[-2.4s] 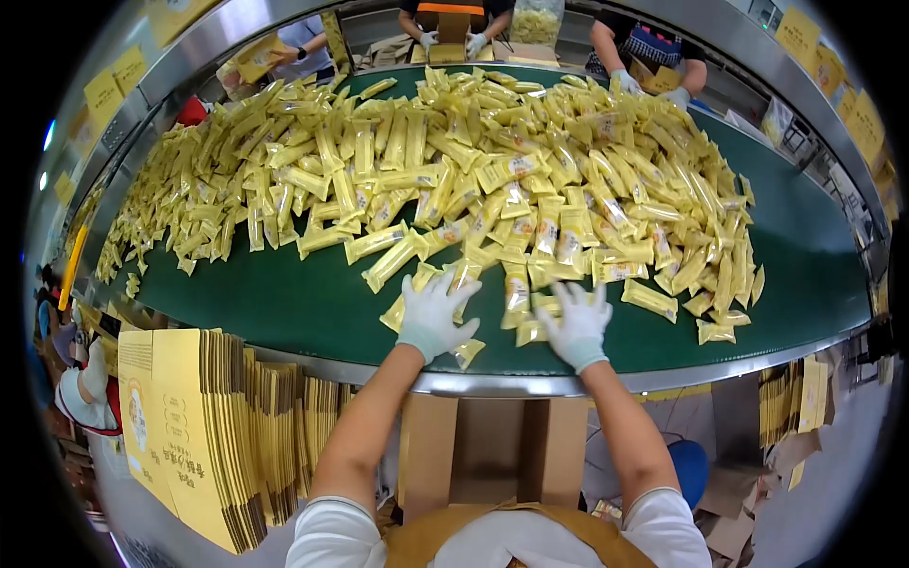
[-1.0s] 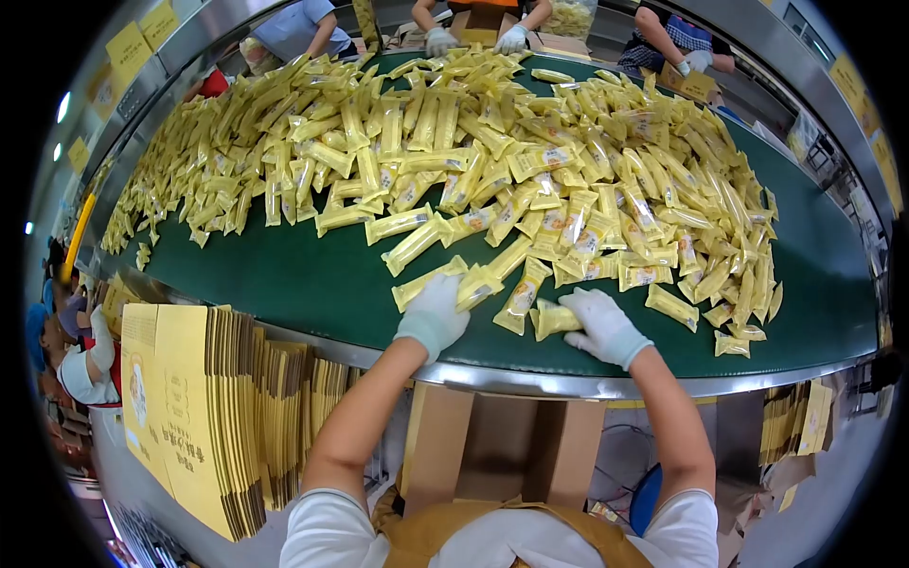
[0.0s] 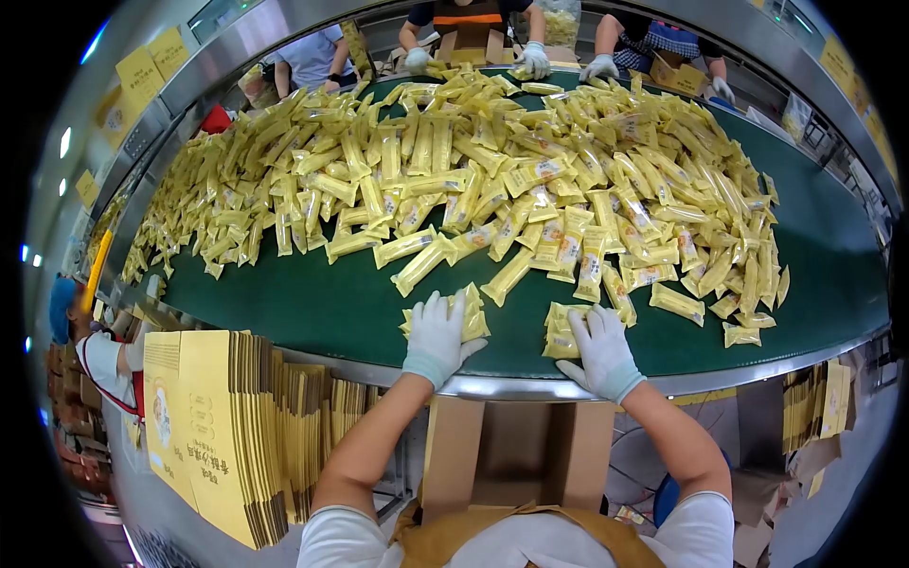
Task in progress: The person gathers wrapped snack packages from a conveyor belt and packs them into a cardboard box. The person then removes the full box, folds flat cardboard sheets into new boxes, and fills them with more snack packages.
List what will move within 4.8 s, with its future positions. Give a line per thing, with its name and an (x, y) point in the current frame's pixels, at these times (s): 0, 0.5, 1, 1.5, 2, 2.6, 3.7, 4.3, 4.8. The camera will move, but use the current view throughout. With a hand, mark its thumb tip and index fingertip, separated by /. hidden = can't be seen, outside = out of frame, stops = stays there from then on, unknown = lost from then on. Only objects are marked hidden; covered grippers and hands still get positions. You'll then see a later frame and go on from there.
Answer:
bunch of yellow snack packages: (452, 315) (439, 295) (442, 268) (449, 296) (433, 365) (545, 450) (519, 433) stops
bunch of yellow snack packages: (568, 331) (657, 293) (654, 323) (654, 341) (524, 470) hidden (513, 483) stops
left hand: (479, 342)/(457, 290) (458, 330)/(432, 281) (455, 304)/(427, 246) (459, 326)/(428, 263) (368, 341)/(456, 305) (539, 467)/(557, 409) (558, 353)/(572, 342) (522, 293)/(543, 258) (449, 339)/(464, 309)
right hand: (566, 362)/(577, 310) (646, 327)/(671, 295) (646, 359)/(668, 314) (640, 354)/(669, 310) (541, 491)/(513, 442) (482, 478)/(476, 465) (648, 311)/(645, 295) (590, 291)/(607, 280) (618, 328)/(641, 295)

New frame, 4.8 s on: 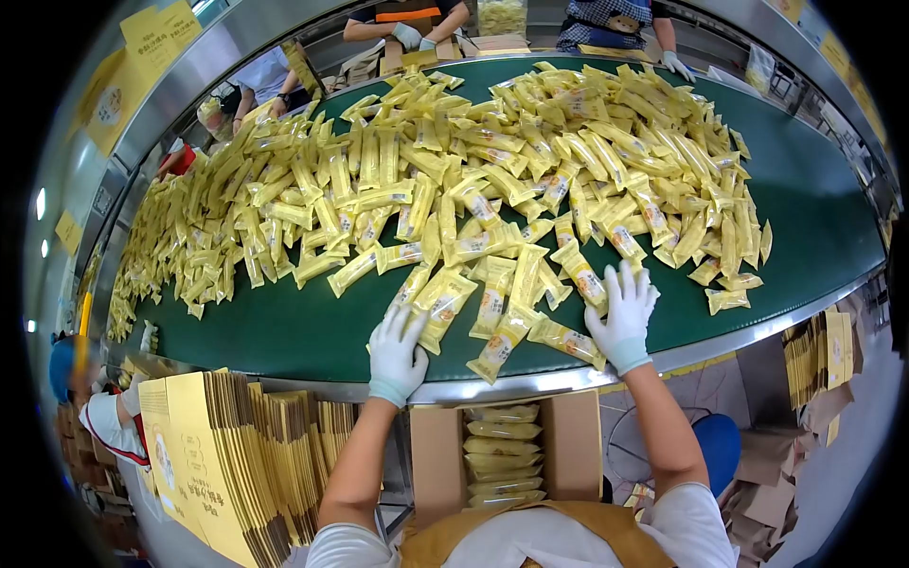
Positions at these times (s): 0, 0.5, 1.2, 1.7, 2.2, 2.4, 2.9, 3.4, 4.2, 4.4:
bunch of yellow snack packages: (426, 301) (407, 336) (445, 280) (473, 288) (463, 303) (465, 317) (462, 325) (466, 300) (441, 320) (378, 351)
bunch of yellow snack packages: (567, 341) (569, 360) (619, 294) (681, 266) (645, 317) (641, 326) (639, 336) (606, 310) (618, 335) (618, 378)
left hand: (418, 348)/(427, 316) (404, 363)/(392, 328) (467, 300)/(442, 288) (475, 314)/(457, 277) (447, 318)/(452, 290) (470, 342)/(455, 293) (468, 357)/(436, 295) (473, 332)/(446, 281) (454, 350)/(424, 304) (381, 376)/(380, 320)
right hand: (589, 312)/(609, 275) (575, 375)/(581, 354) (620, 322)/(630, 293) (673, 288)/(689, 275) (660, 325)/(667, 305) (639, 349)/(669, 300) (631, 366)/(657, 315) (613, 345)/(609, 288) (610, 370)/(629, 314) (603, 418)/(623, 357)

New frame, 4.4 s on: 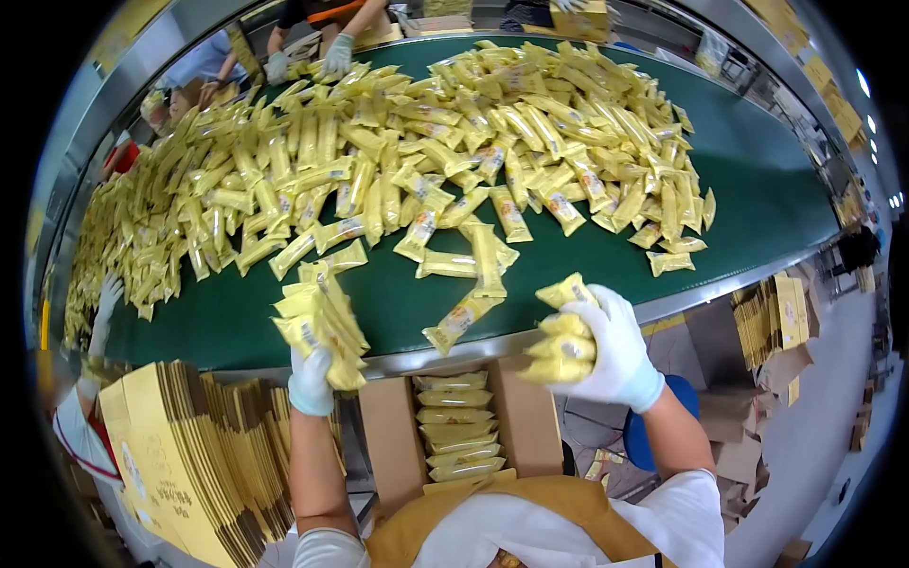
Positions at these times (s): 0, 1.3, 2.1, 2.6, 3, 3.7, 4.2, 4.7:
bunch of yellow snack packages: (322, 327) (453, 391) (454, 398) (454, 398) (454, 398) (454, 398) hidden hidden
bunch of yellow snack packages: (562, 335) (453, 473) (466, 451) (466, 451) (466, 451) (466, 451) hidden hidden
bunch of yellow snack packages: hidden hidden (466, 330) (423, 212) (412, 258) (372, 281) (471, 406) (454, 413)
bunch of yellow snack packages: hidden hidden (437, 266) (466, 223) (492, 268) (508, 373) (453, 480) (491, 473)
left hand: (326, 348)/(322, 294) (457, 433)/(472, 382) (446, 343)/(448, 321) (424, 237)/(409, 213) (400, 278)/(395, 254) (379, 316)/(352, 267) (463, 445)/(449, 375) (493, 491)/(486, 426)
right hand: (551, 375)/(564, 311) (465, 467)/(473, 455) (457, 284)/(454, 264) (484, 242)/(487, 232) (501, 293)/(508, 259) (527, 401)/(528, 352) (473, 471)/(448, 466) (513, 436)/(509, 408)

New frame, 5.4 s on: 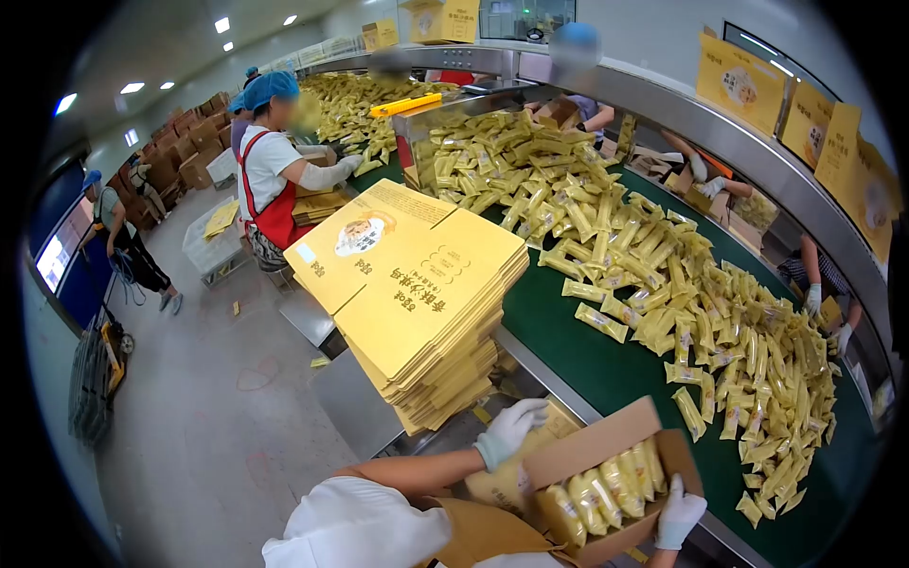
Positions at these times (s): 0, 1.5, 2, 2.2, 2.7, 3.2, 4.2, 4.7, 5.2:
open yellow cardboard box: (614, 486) (804, 169) (835, 151) (835, 151) (835, 151) (835, 151) hidden hidden hidden
small stack of flat yellow cartons: (514, 466) (514, 466) (514, 466) (584, 478) (552, 485) (544, 475) (547, 483) (569, 481) (557, 477)
yellow printed folding carton: hidden (556, 485) (556, 485) (560, 485) (553, 479) (550, 472) (535, 500) (555, 502) (561, 475)
left hand: (539, 424)/(547, 405) (766, 133)/(749, 107) (656, 377)/(655, 330) (543, 427)/(526, 390) (540, 431)/(538, 423) (538, 429)/(529, 418) (456, 464)/(444, 466) (497, 442)/(483, 447) (544, 392)/(564, 406)
right hand: (677, 478)/(677, 479) (821, 193)/(841, 178) (698, 453)/(698, 444) (634, 523)/(632, 528) (631, 501)/(607, 492) (620, 503)/(608, 490) (620, 507)/(626, 491) (641, 478)/(633, 470) (630, 516)/(617, 502)

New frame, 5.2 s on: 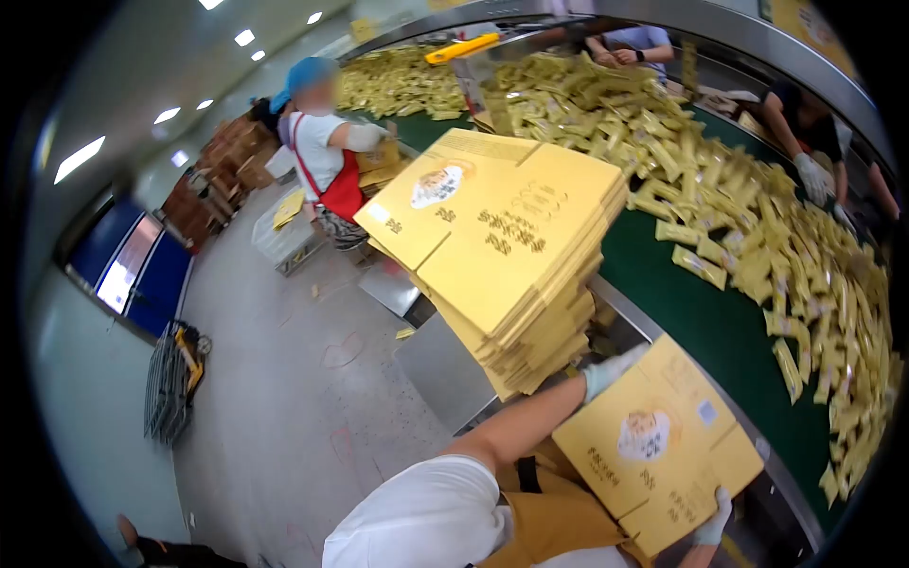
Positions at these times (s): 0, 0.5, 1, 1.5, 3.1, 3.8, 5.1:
small stack of flat yellow cartons: (658, 443) (639, 457) (638, 456) (648, 452) (657, 439) stops
yellow printed folding carton: (658, 440) (640, 454) (639, 454) (651, 449) (844, 478) (840, 408) (753, 412)
left hand: (648, 347)/(668, 362) (630, 392)/(630, 393) (637, 379)/(623, 366) (648, 379)/(644, 342) (780, 479)/(803, 463) (770, 435)/(789, 406) (692, 318)/(690, 308)
right hand: (725, 488)/(712, 471) (709, 492)/(697, 480) (721, 475)/(721, 475) (720, 505)/(725, 486) (837, 461)/(839, 455) (815, 386)/(826, 390) (761, 499)/(776, 487)

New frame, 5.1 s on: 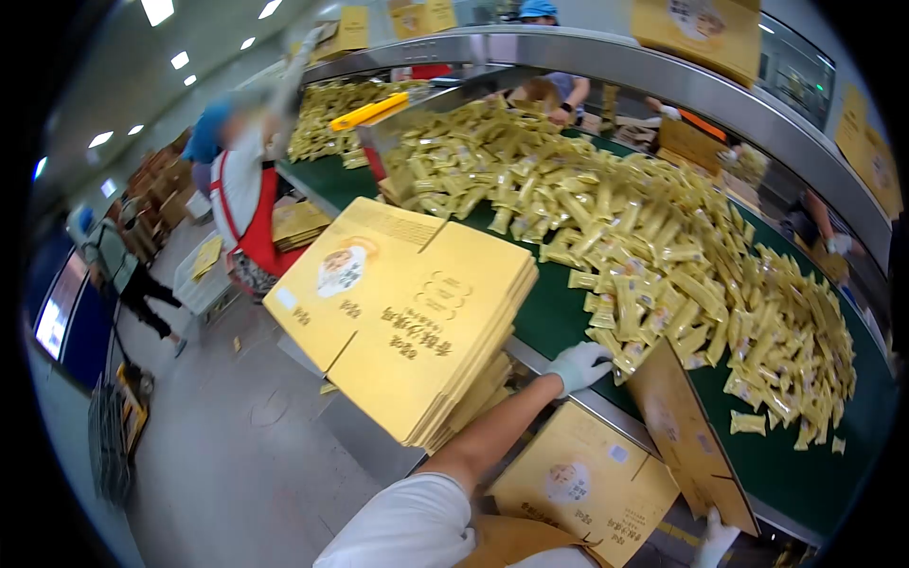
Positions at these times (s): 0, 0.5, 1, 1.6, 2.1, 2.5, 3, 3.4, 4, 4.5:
yellow printed folding carton: (687, 433) (655, 517) (667, 519) (640, 502) (643, 510) (637, 494) (640, 485) (614, 473) (609, 462) (619, 463)
left hand: (610, 371)/(608, 359) (568, 547)/(600, 541) (578, 559)/(601, 564) (606, 515)/(606, 502) (650, 499)/(668, 471) (618, 532)/(670, 473) (624, 539)/(672, 470) (626, 522)/(668, 453) stops
right hand: (707, 515)/(721, 501) (745, 529)/(751, 495) (734, 523)/(733, 503) (643, 541)/(652, 515) (673, 510)/(735, 461) (664, 499)/(696, 451) (676, 485)/(697, 460) (670, 465)/(677, 435) (665, 468)/(673, 430) (674, 461)/(688, 425)

